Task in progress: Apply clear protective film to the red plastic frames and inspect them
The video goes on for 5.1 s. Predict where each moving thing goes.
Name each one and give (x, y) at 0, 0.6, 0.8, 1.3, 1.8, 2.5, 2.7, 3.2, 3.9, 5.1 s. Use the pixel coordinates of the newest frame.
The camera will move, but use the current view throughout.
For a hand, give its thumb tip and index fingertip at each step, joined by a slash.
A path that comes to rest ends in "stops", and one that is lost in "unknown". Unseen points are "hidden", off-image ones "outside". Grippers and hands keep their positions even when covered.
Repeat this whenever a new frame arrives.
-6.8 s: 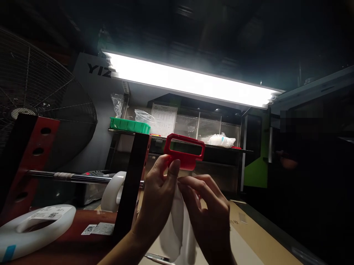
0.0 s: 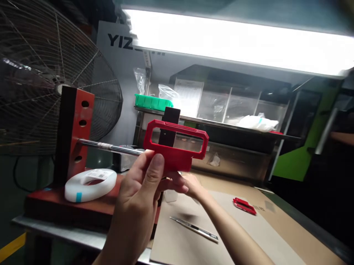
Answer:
red plastic frame with clear window: (175, 145) (264, 73) (327, 42) hidden hidden hidden hidden hidden hidden hidden
white wiping cloth: (202, 176) outside hidden hidden hidden hidden hidden hidden hidden hidden
left hand: (168, 158)/(164, 160) (248, 90)/(245, 103) (310, 64)/(286, 87) unknown

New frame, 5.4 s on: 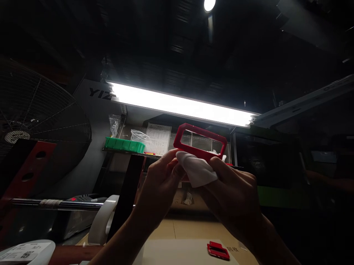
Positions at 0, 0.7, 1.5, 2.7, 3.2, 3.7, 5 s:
red plastic frame with clear window: (200, 145) (202, 145) (201, 146) (196, 144) (195, 146) (194, 150) (189, 160)
white wiping cloth: (196, 169) (197, 163) (192, 161) (198, 170) (200, 169) (201, 160) (202, 151)
left hand: (192, 168)/(194, 158) (192, 159)/(192, 154) (189, 169)/(190, 156) (186, 160)/(186, 155) (187, 161)/(188, 159) (185, 162)/(186, 162) (186, 171)/(186, 166)
right hand: (197, 173)/(200, 186) (196, 169)/(193, 165) (194, 166)/(187, 157) (199, 173)/(198, 178) (203, 173)/(198, 179) (195, 168)/(193, 155) (211, 160)/(207, 166)

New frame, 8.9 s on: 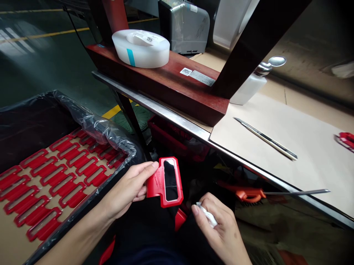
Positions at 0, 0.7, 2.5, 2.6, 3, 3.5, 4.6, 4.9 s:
red plastic frame with clear window: (166, 182) (167, 184) (160, 82) (162, 77) (190, 61) (211, 68) stops
white wiping cloth: (207, 215) (205, 214) (220, 92) (218, 93) (225, 128) (244, 120) (246, 121) (240, 123)
roll of clear protective film: (233, 21) (233, 21) outside outside hidden hidden hidden hidden
left hand: (162, 163)/(154, 179) (164, 164)/(155, 181) (152, 21)/(151, 85) (158, 18)/(155, 79) outside/(195, 62) (254, 23)/(206, 65) (246, 25)/(205, 62) (247, 26)/(204, 61)
right hand: (196, 207)/(207, 225) (194, 206)/(207, 224) outside/(219, 44) outside/(220, 50) (218, 56)/(212, 95) (221, 86)/(213, 120) (222, 88)/(216, 122) (217, 91)/(216, 125)

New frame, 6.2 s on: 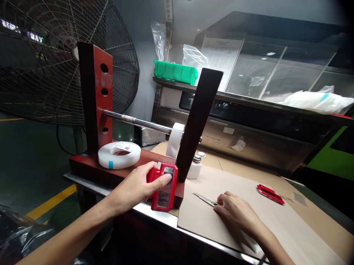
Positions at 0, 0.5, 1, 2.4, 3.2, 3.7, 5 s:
red plastic frame with clear window: (163, 186) (162, 186) (160, 188) (159, 203) (172, 246) (162, 217) (157, 170)
white wiping cloth: (248, 241) (233, 203) hidden (248, 248) (215, 239) hidden (190, 204)
slim metal craft knife: (215, 205) (212, 176) (186, 169) (213, 209) (221, 214) stops
left hand: (173, 174)/(162, 179) (168, 167)/(154, 181) (167, 166)/(154, 180) (173, 183)/(152, 193) (171, 257)/(161, 234) (137, 207)/(143, 189) (154, 155)/(154, 158)
right hand: (219, 203)/(221, 208) (217, 182)/(212, 176) (198, 173)/(188, 167) (213, 207)/(211, 207) (187, 253)/(184, 254) (175, 248)/(174, 252) (183, 160)/(177, 170)

